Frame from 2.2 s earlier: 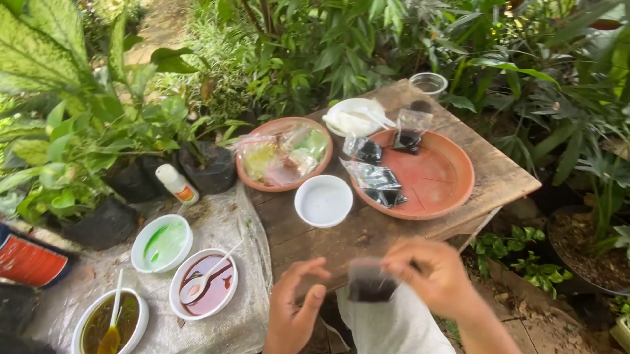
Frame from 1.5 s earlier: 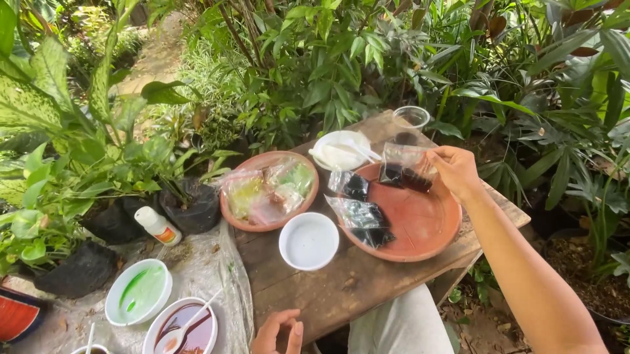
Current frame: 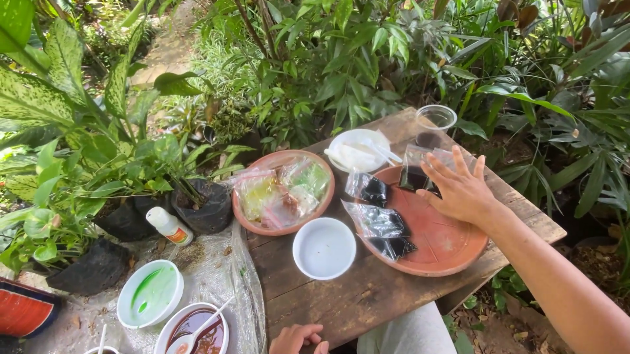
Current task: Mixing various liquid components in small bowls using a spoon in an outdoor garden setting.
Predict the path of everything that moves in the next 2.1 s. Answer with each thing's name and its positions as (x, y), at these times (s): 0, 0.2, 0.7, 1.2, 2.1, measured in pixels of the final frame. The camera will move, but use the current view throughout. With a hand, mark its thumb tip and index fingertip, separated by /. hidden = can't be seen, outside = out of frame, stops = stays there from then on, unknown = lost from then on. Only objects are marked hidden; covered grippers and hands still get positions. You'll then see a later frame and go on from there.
right hand: (418, 191)/(421, 159) (414, 190)/(417, 156) (269, 215)/(288, 207) (285, 219)/(281, 209) (274, 222)/(289, 226)

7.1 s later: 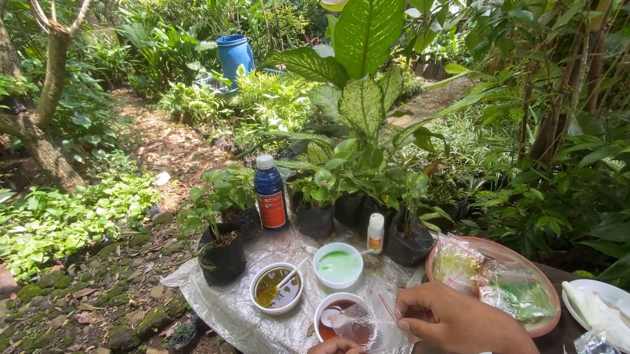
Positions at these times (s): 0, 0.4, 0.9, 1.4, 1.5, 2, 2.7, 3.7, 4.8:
small clear zip bag: (374, 324) (374, 325) (379, 329) (383, 326) (385, 326) (388, 325) (378, 318) (377, 317) (375, 314)
left hand: (357, 347)/(354, 336) (360, 344)/(353, 335) (381, 329)/(372, 304) (400, 329)/(380, 302) (404, 329)/(380, 302) (416, 337)/(381, 305) (403, 324)/(366, 300) (402, 322)/(373, 298) (397, 318)/(373, 294)
right hand: (397, 322)/(409, 330) (398, 321)/(415, 331) (394, 336)/(402, 346) (400, 329)/(413, 337) (402, 327)/(414, 336) (394, 319)/(411, 334) (388, 312)/(379, 310) (383, 342)/(374, 319) (383, 335)/(372, 329)

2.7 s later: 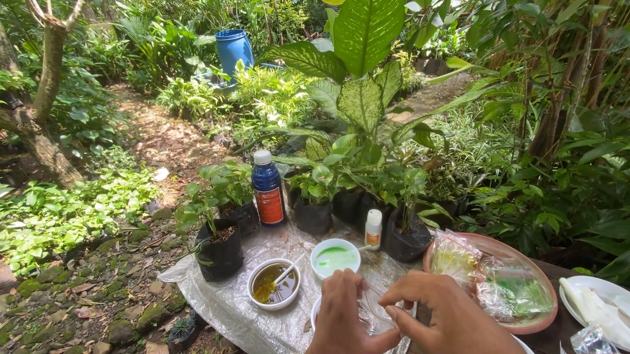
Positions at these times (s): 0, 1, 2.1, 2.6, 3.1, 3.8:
small clear zip bag: (375, 314) (375, 313) (372, 310) (375, 308) (375, 300) (378, 299)
left hand: (400, 320)/(363, 296) (400, 317)/(371, 294) (395, 314)/(371, 290) (391, 317)/(374, 291) (353, 301)/(357, 302) (359, 306)/(363, 309)
right hand: (385, 307)/(377, 306) (380, 337)/(372, 314) (380, 331)/(369, 325) (379, 324)/(375, 326) (397, 316)/(391, 317) (399, 308)/(394, 314)

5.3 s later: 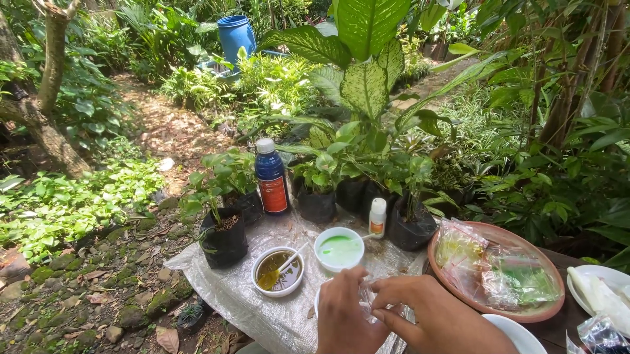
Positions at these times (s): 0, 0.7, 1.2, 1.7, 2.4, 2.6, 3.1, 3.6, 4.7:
small clear zip bag: (367, 300) (360, 297) (350, 302) (325, 316) (309, 313) (314, 308) (321, 297) (321, 300) (326, 299)
white plastic spoon: (364, 300) (364, 300) (364, 300) (364, 300) (335, 295) (337, 293) (347, 289) (349, 288) (363, 301)
left hand: (388, 304)/(367, 276) (382, 302)/(358, 276) (379, 304)/(345, 289) (351, 325)/(325, 302) (334, 313)/(311, 298) (338, 309)/(315, 289) (341, 296)/(324, 276) (341, 303)/(323, 279) (346, 303)/(328, 284)
right hand: (370, 313)/(374, 322) (364, 313)/(356, 314) (366, 313)/(358, 299) (392, 297)/(392, 280) (379, 311)/(380, 301) (384, 308)/(383, 307) (391, 306)/(393, 311) (396, 303)/(397, 312) (387, 295)/(385, 288)

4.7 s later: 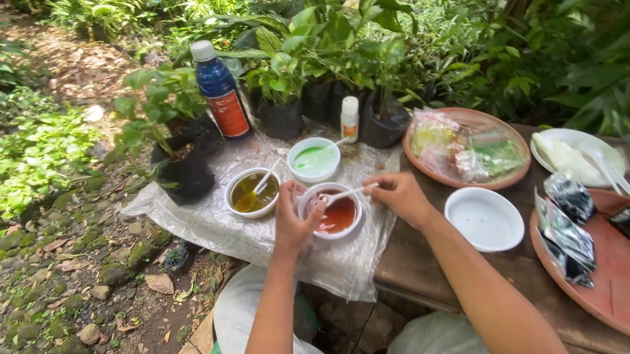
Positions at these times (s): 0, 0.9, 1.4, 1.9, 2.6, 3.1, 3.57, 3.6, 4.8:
white plastic spoon: (346, 194) (345, 203) (347, 199) (345, 202) (352, 206) (350, 206) (348, 206) (348, 206) (342, 199)
right hand: (367, 191)/(363, 185) (371, 194)/(366, 185) (373, 192)/(369, 183) (372, 193)/(369, 184) (375, 195)/(374, 184) (372, 197)/(372, 187) (402, 261)/(408, 264) (400, 294)/(407, 299) (358, 201)/(355, 190)

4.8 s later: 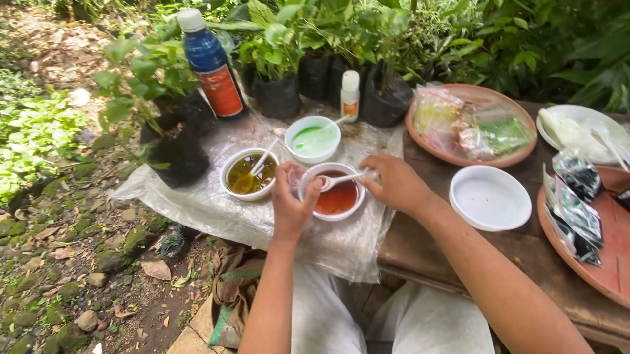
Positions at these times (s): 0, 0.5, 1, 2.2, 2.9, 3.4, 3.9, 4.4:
white plastic spoon: (345, 178) (347, 172) (350, 169) (354, 164) (345, 170) (330, 180) (352, 159) (349, 169)
left hand: (320, 181)/(302, 170) (321, 179)/(304, 170) (321, 181)/(305, 170) (327, 187)/(308, 173) (333, 190)/(311, 173) (330, 190)/(307, 173) (318, 182)/(301, 171) (319, 183)/(304, 174)
right hand: (361, 180)/(358, 169) (362, 167)/(361, 163) (371, 165)/(368, 159) (383, 154)/(376, 154) (374, 161)/(367, 159) (347, 184)/(336, 176) (385, 149)/(374, 149) (377, 156)/(367, 158)

